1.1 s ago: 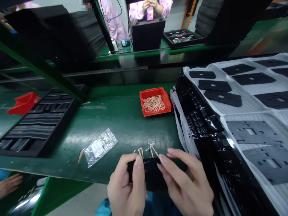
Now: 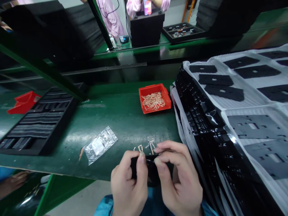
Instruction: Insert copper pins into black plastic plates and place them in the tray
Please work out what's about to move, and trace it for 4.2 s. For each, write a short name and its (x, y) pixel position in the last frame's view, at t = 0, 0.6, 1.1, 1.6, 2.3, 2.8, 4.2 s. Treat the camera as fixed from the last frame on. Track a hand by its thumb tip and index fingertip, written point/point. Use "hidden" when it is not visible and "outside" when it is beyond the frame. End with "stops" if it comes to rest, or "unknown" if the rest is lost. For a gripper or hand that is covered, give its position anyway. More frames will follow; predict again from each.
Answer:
black plastic plate: (149, 169) (150, 170) (148, 173) (147, 176) (154, 175) (157, 185) (154, 185)
left hand: (141, 154)/(144, 163) (139, 154)/(144, 166) (147, 162)/(142, 173) (140, 157)/(137, 178) (145, 168)/(153, 169) (150, 201)/(153, 187) (136, 192)/(151, 190)
right hand: (164, 160)/(159, 161) (161, 162)/(158, 171) (160, 175)/(157, 179) (159, 173)/(155, 177) (173, 162)/(163, 170) unknown

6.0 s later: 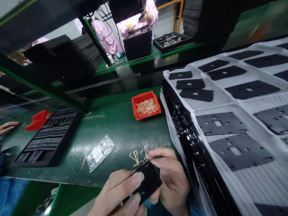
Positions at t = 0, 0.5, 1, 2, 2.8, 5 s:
right hand: (155, 185)/(155, 166) (149, 169)/(151, 156) (134, 182)/(140, 185) (148, 176)/(147, 186) (142, 160)/(140, 170) (165, 159)/(151, 145)

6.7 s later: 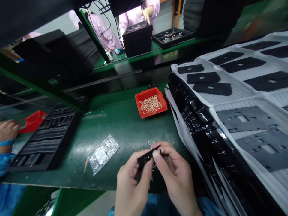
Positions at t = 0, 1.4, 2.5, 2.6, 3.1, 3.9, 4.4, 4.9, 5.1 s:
black plastic plate: (148, 158) (158, 155) (148, 157) (149, 160) (150, 171) (152, 176) (149, 171) (159, 172) (163, 169)
left hand: (152, 159)/(153, 152) (148, 152)/(154, 151) (137, 153)/(144, 155) (137, 155)/(144, 156) (136, 161)/(145, 167) (149, 162)/(149, 179) (148, 156)/(146, 170) (151, 165)/(159, 166) (157, 170)/(165, 168)
right hand: (157, 153)/(154, 157) (161, 154)/(159, 154) (167, 156)/(168, 149) (165, 156)/(162, 160) (167, 165)/(162, 176) (168, 175)/(163, 191) (162, 164)/(160, 162) (171, 163)/(166, 163) (171, 160)/(172, 168)

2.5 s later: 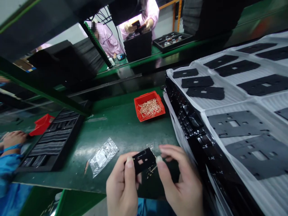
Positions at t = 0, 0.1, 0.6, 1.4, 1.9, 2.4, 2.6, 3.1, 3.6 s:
black plastic plate: (143, 161) (143, 165) (143, 176) (143, 180) (142, 176) (151, 177) (155, 174) (160, 171) (153, 183)
left hand: (131, 157)/(139, 159) (131, 159)/(140, 160) (130, 165)/(139, 171) (141, 166)/(141, 184) (141, 161)/(140, 174) (143, 170)/(152, 171) (150, 174)/(157, 173) (154, 181)/(164, 183) (147, 200)/(157, 198)
right hand: (161, 160)/(162, 153) (159, 161)/(155, 164) (159, 170)/(154, 181) (159, 180)/(153, 196) (155, 169)/(153, 167) (163, 167)/(158, 168) (164, 165)/(164, 172) (171, 170)/(169, 176) (167, 188)/(161, 192)

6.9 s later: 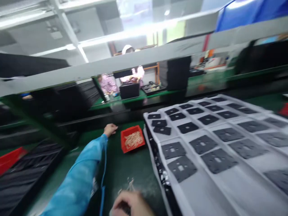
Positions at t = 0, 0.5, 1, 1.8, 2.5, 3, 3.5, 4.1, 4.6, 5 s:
black plastic plate: (219, 161) (219, 161) (277, 136) (111, 181) (113, 179) (117, 173) (115, 171) (103, 176) (116, 159) (109, 167)
bent copper pin: hidden hidden hidden hidden hidden (115, 186) (120, 179) (120, 165) hidden hidden
left hand: (121, 123)/(118, 122) (203, 130)/(199, 125) (267, 142)/(264, 139) (114, 195)/(119, 193) (120, 189)/(120, 195) (117, 182)/(116, 188) (117, 178)/(117, 177) (116, 175)/(116, 175) (118, 169)/(121, 170) (112, 172)/(117, 175)

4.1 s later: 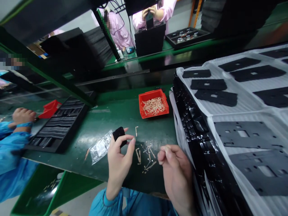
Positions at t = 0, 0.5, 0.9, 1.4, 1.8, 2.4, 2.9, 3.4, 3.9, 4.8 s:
black plastic plate: (120, 136) (132, 123) (125, 130) (126, 170) (125, 169) (126, 145) (59, 136) (95, 143) (127, 146) (143, 155)
small dark metal pin: hidden hidden hidden (142, 160) (143, 159) (102, 157) (60, 154) (130, 156) (153, 149) (154, 151)
left hand: (132, 140)/(132, 139) (134, 132)/(137, 134) (128, 136)/(134, 140) (130, 157)/(135, 163) (130, 157)/(139, 160) (140, 158)/(142, 160) (43, 144)/(59, 130) (119, 182)/(113, 138) (132, 150)/(127, 135) (148, 160)/(146, 155)
right hand: (166, 148)/(159, 153) (162, 148)/(157, 155) (150, 152)/(145, 158) (147, 162)/(141, 173) (148, 161)/(143, 171) (143, 163)/(142, 172) (144, 127)/(143, 124) (126, 158)/(122, 173) (147, 152)/(145, 155) (148, 154)/(145, 157)

